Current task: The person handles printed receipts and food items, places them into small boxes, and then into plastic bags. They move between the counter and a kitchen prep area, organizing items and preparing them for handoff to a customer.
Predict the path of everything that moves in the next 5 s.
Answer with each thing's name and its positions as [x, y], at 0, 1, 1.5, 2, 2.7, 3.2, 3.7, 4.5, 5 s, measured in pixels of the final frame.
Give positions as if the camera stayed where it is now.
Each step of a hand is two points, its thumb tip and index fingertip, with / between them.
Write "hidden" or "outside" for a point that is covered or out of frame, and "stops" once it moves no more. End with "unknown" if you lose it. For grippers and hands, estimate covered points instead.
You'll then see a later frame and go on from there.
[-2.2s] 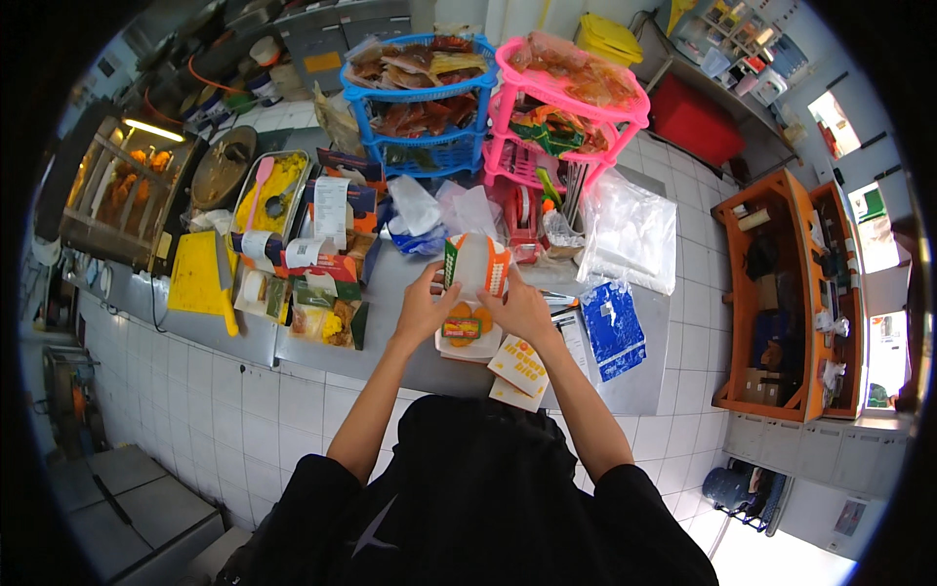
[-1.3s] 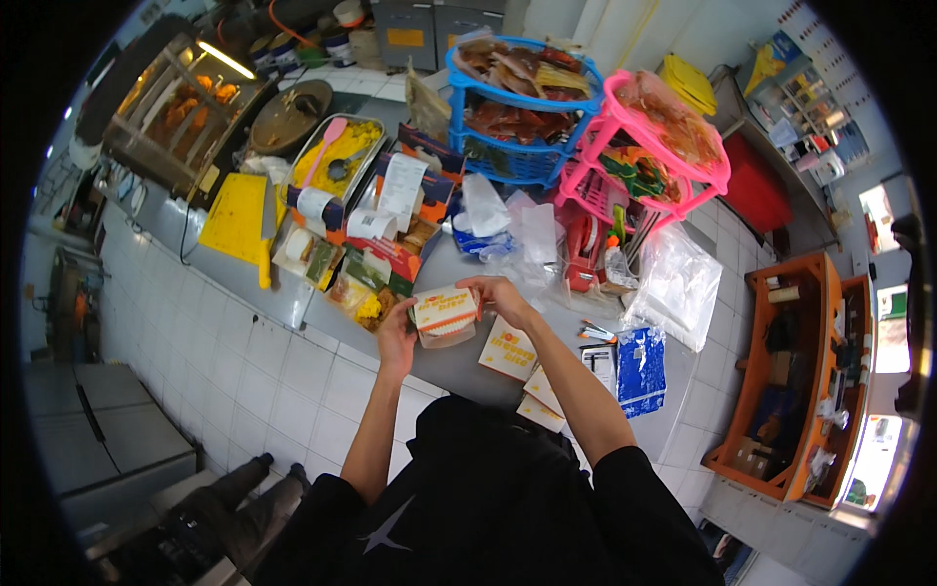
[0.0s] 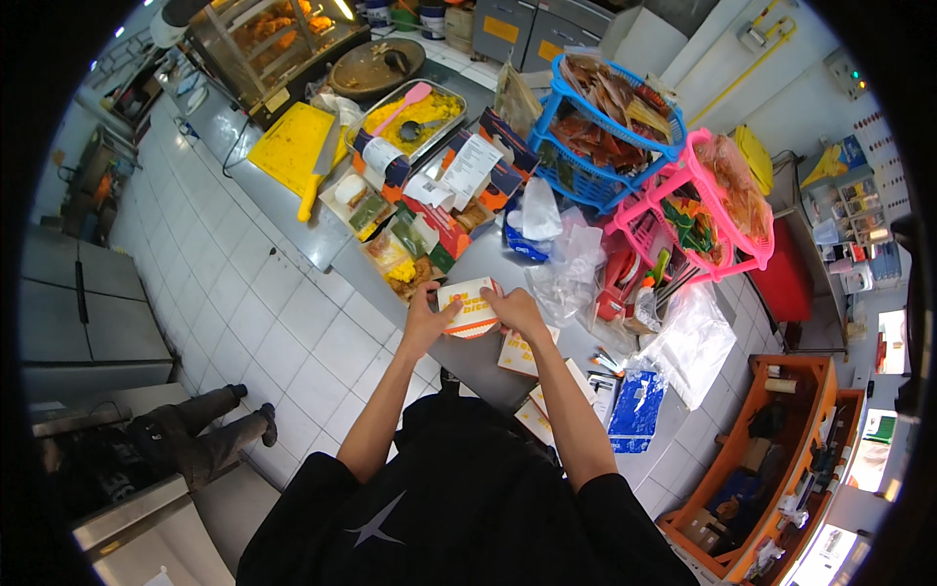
white and orange burger box: [468, 308] [453, 333] [456, 321] [459, 318] [461, 317] [454, 313] [466, 313] [480, 320] [480, 320]
clear plastic carrier bag: hidden hidden hidden hidden hidden hidden [670, 329] [706, 342] [761, 381]
left hand: [459, 304]/[437, 286] [449, 364]/[413, 330] [424, 334]/[414, 325] [419, 320]/[413, 321] [449, 337]/[459, 345] [463, 336]/[452, 301] [468, 312]/[453, 284] [682, 352]/[687, 340] [712, 291]/[716, 283]
right hand: [484, 290]/[499, 319] [481, 318]/[492, 318] [476, 320]/[488, 319] [475, 324]/[484, 325] [466, 332]/[476, 339] [466, 342]/[475, 344] [692, 326]/[694, 317] [751, 331]/[749, 335] [816, 411]/[801, 408]

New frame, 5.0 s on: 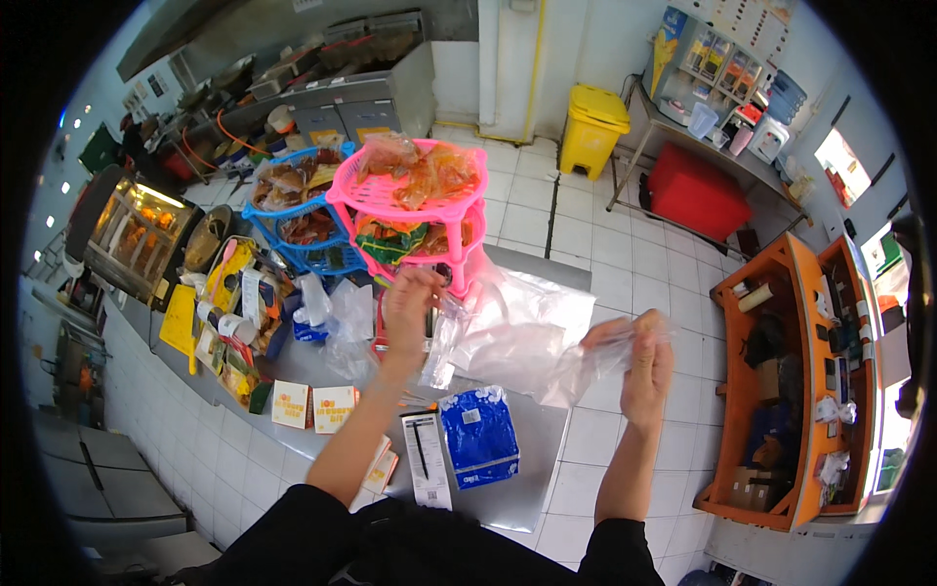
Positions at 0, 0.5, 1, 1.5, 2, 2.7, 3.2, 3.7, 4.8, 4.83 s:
clear plastic carrier bag: [534, 344] [417, 412] [450, 447] [455, 369] [492, 340] [490, 362] [399, 462] [321, 521] [344, 551] [349, 551]
left hand: [429, 282]/[433, 272] [420, 419]/[428, 396] [417, 442]/[441, 436] [471, 347]/[467, 347] [514, 315]/[510, 307] [463, 383]/[480, 355] [341, 469]/[355, 439] [312, 522]/[322, 523] [290, 539]/[282, 555] [290, 536]/[283, 552]
right hand: [655, 331]/[630, 342] [442, 406]/[449, 388] [497, 397]/[489, 403] [683, 345]/[674, 340] [520, 325]/[509, 319] [524, 335]/[541, 302] [433, 450]/[418, 433] [331, 519]/[346, 508] [413, 550]/[427, 554] [425, 546]/[437, 552]

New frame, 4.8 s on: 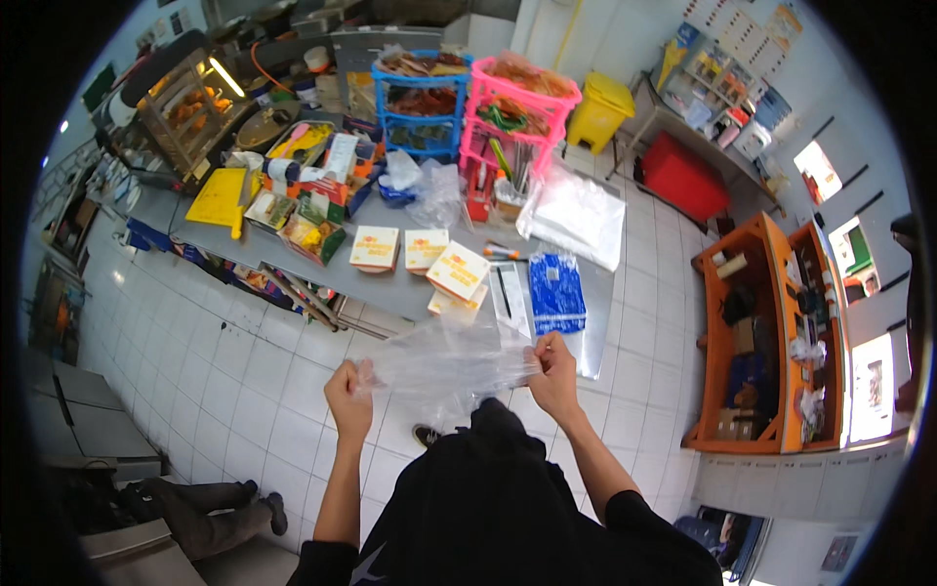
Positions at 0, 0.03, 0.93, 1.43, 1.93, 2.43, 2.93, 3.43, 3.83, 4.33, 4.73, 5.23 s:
white and orange burger box: [458, 270] [458, 270] [458, 270] [458, 270] [458, 270] [458, 270] [458, 270] [510, 267] [564, 316] [557, 325] [556, 321] [568, 318]
clear plastic carrier bag: [447, 366] [453, 365] [511, 360] [519, 364] [539, 348] [572, 334] [567, 294] [561, 331] [556, 336] [555, 321] [553, 318] [566, 316]
left hand: [371, 368]/[356, 393] [373, 364]/[358, 388] [489, 353]/[492, 362] [555, 389]/[553, 373] [523, 358]/[516, 350] [585, 338]/[599, 315] [533, 322]/[523, 309] [530, 325]/[516, 329] [536, 308]/[533, 322] [529, 290]/[520, 299] [517, 296]/[504, 302] [530, 346]/[527, 332]
right hand: [524, 352]/[537, 357] [536, 348]/[547, 353] [500, 370]/[496, 343] [512, 421]/[507, 379] [557, 372]/[554, 332] [586, 376]/[579, 335] [514, 278]/[515, 268] [510, 283]/[496, 248] [554, 321]/[557, 295] [553, 339]/[544, 307] [546, 338]/[539, 309] [447, 323]/[434, 283]

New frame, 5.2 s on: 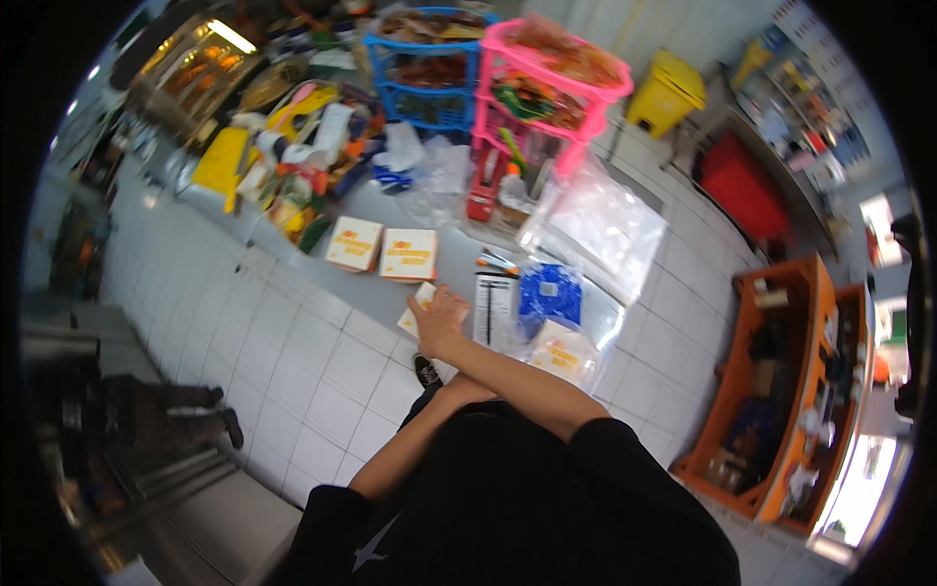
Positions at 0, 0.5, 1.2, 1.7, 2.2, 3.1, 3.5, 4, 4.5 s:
white and orange burger box: [408, 255] [408, 255] [408, 255] [408, 255] [408, 255] [408, 255] [408, 277] [458, 325] [527, 333]
white and orange burger box: [429, 311] [543, 369] [531, 349] [519, 344] [532, 333] stops
clear plastic carrier bag: [556, 356] [552, 343] [565, 352] [558, 343] [561, 340] [552, 341] [572, 335] [611, 327] [611, 327]
left hand: [507, 382]/[510, 364] [509, 340]/[503, 339] [525, 324]/[520, 326] [513, 321]/[510, 320] [503, 313]/[497, 311] [473, 267]/[465, 256] [427, 295]/[418, 257] [477, 325]/[468, 270] [554, 335]/[542, 270]
right hand: [423, 341]/[414, 296] [543, 385]/[512, 331] [518, 371]/[520, 324] [501, 356]/[501, 325] [545, 348]/[562, 328] [635, 375]/[649, 383] [586, 390]/[592, 389] [520, 390]/[517, 365] [525, 400]/[566, 345]

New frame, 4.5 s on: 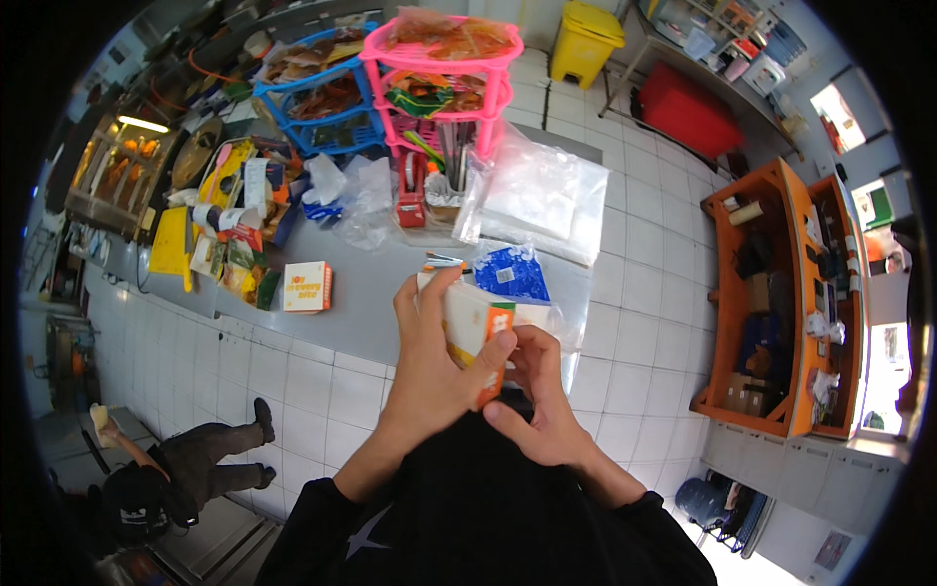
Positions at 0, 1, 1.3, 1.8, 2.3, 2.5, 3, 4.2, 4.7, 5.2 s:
white and orange burger box: [307, 287] [307, 287] [307, 287] [307, 287] [352, 316] [391, 348] [557, 347] [543, 333] [541, 341] [535, 329]
white and orange burger box: [471, 334] [555, 362] [516, 333] [481, 334] stops
clear plastic carrier bag: [539, 325] [516, 335] [499, 335] [502, 336] [503, 345] [503, 343] [526, 343] [528, 340] [524, 343] [538, 333]
left hand: [490, 332]/[461, 271] [474, 337]/[479, 305] [478, 331]/[472, 277] [415, 317]/[422, 297] [381, 334]/[337, 304] [405, 357]/[377, 327] [527, 382]/[490, 309] [514, 351]/[521, 317] [550, 373]/[570, 332] [551, 362]/[560, 318]
right hand: [481, 404]/[510, 337] [561, 350]/[544, 355] [529, 320]/[523, 327] [487, 342]/[503, 303] [522, 331]/[533, 305] [543, 341]/[544, 312] [579, 345]/[552, 338] [572, 334]/[596, 312] [586, 331]/[587, 339] [604, 340]/[599, 347]

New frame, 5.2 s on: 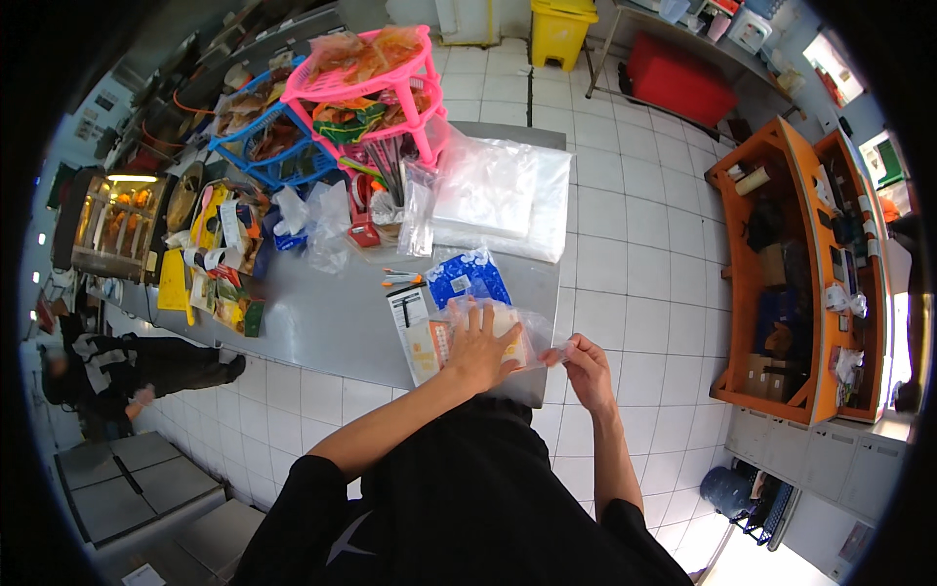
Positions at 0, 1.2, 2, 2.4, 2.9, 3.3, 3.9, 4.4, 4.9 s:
white and orange burger box: [495, 337] [483, 341] [287, 313] [322, 310] [322, 310] [322, 310] hidden hidden hidden
white and orange burger box: [429, 349] [433, 351] [274, 311] [279, 315] [279, 315] [279, 315] [279, 315] hidden hidden
clear plastic carrier bag: [480, 346] [455, 347] [275, 312] [271, 311] [267, 313] [261, 314] [249, 317] [239, 315] [302, 310]
printed paper receipt: [408, 322] [408, 322] [408, 322] [435, 342] [447, 345] [454, 343] [275, 336] [286, 313] [319, 311]
left hand: [516, 369]/[521, 323] [369, 343]/[370, 340] [229, 296]/[238, 285] [225, 307]/[232, 286] [228, 310]/[235, 295] [231, 313]/[236, 297] [232, 308]/[235, 290] [225, 306]/[218, 288] [355, 336]/[365, 316]
right hand: [565, 344]/[560, 352] [534, 339]/[532, 324] [352, 300]/[354, 283] [431, 352]/[458, 353] [443, 353]/[465, 353] [452, 351]/[473, 345] [266, 319]/[274, 313] [340, 303]/[340, 285] [306, 335]/[299, 319]

